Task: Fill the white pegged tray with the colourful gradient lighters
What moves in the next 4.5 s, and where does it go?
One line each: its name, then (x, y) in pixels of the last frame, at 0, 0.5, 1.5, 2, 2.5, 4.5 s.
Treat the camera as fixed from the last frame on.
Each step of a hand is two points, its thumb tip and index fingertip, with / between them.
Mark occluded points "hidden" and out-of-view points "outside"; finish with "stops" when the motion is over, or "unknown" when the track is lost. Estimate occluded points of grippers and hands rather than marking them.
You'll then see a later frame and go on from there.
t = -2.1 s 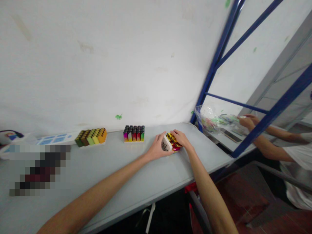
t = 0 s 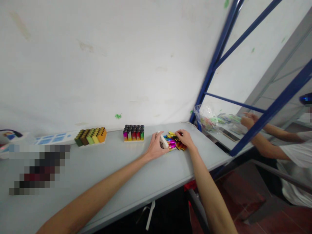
bunch of gradient lighters: (175, 142) (175, 142) (180, 139) (181, 139) (180, 139) hidden
right hand: (176, 133)/(175, 134) (175, 132)/(174, 134) (165, 135)/(165, 141) stops

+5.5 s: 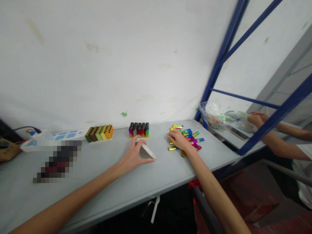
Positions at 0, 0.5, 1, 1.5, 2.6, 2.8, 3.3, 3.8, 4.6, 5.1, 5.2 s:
white pegged tray: (147, 151) (141, 155) (139, 151) (124, 150) (132, 134) stops
white pegged tray: (139, 138) (139, 138) (139, 138) (139, 138) (145, 152) (145, 151) (148, 148) (164, 135) (166, 135) stops
bunch of gradient lighters: (139, 129) (139, 129) (139, 129) (139, 129) (143, 142) (143, 141) (148, 140) (170, 132) (172, 133) stops
left hand: (153, 159)/(146, 146) (139, 167)/(140, 152) (135, 158)/(135, 150) (120, 157)/(120, 153) (126, 139)/(126, 136) (127, 139)/(128, 138) (131, 138)/(132, 137) (171, 144)/(162, 122) (174, 143)/(167, 125) stops
right hand: (168, 137)/(168, 138) (171, 132)/(171, 135) (172, 132)/(172, 135) (131, 133)/(133, 119) (133, 145)/(139, 132) (133, 144)/(138, 131) (137, 137)/(143, 130) (166, 121)/(168, 124) (171, 125)/(170, 124) unknown

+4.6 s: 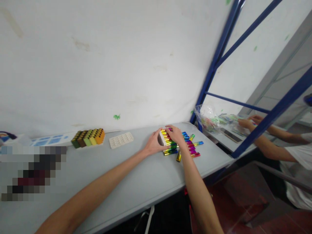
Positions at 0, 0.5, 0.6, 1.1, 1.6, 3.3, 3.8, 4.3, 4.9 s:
bunch of gradient lighters: (167, 137) (167, 138) (168, 139) (170, 141) (169, 141) (177, 143) stops

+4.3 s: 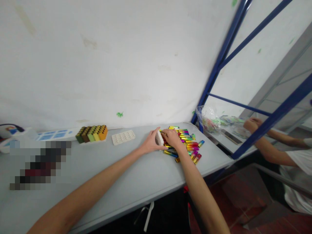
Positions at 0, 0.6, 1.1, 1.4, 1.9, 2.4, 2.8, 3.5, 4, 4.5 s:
white pegged tray: (159, 138) (160, 138) (160, 138) (159, 138) (160, 138) (149, 140) (128, 155) (131, 156) (129, 144) (130, 147)
left hand: (167, 149)/(160, 127) (167, 149)/(160, 127) (167, 149)/(160, 127) (167, 149)/(161, 128) (167, 149)/(161, 128) (157, 151)/(153, 133) (133, 165)/(129, 148) (127, 165)/(127, 153) (124, 153)/(122, 149) (125, 155)/(123, 152)
right hand: (162, 134)/(160, 135) (162, 135)/(160, 137) (160, 138)/(158, 136) (161, 139)/(157, 133) (162, 139)/(158, 132) (159, 136)/(157, 134) (161, 131)/(160, 131) (166, 130)/(165, 130) (171, 129)/(169, 129) (172, 129)/(170, 129)

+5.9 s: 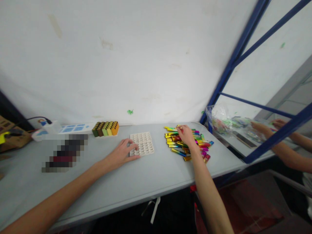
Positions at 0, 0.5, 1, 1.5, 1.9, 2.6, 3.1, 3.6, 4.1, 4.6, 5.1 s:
white pegged tray: (140, 137) (141, 137) (147, 141) stops
white pegged tray: (142, 148) (143, 149) (147, 153) stops
pink-gold gradient lighter: hidden hidden hidden (174, 128) (143, 131) (140, 136) stops
green-gold gradient lighter: hidden hidden hidden hidden hidden hidden hidden hidden (170, 131) (150, 135) (148, 135)
left hand: (139, 157)/(138, 151) (140, 156)/(138, 152) (143, 162)/(142, 153) (145, 165)/(143, 153) stops
right hand: (178, 128)/(176, 129) (177, 129)/(176, 129) (179, 139)/(178, 138) (171, 131)/(170, 129) (143, 133)/(142, 129) (143, 135)/(139, 130) (141, 137)/(137, 131) (170, 131)/(168, 127) (171, 131)/(171, 130) (150, 135)/(152, 134) (146, 137)/(149, 135)

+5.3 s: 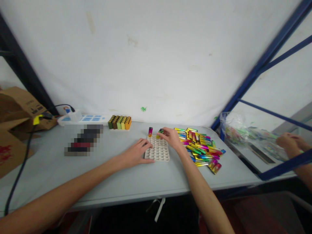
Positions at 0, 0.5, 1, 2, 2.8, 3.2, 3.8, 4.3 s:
blue-gold gradient lighter: hidden hidden hidden (173, 131) (160, 133) stops
right hand: (156, 134)/(159, 135) (151, 133)/(154, 133) (164, 133)/(164, 131) (176, 132)/(175, 130) (159, 132)/(159, 130) (158, 132)/(157, 129) (173, 129)/(171, 127) (181, 132)/(178, 131)

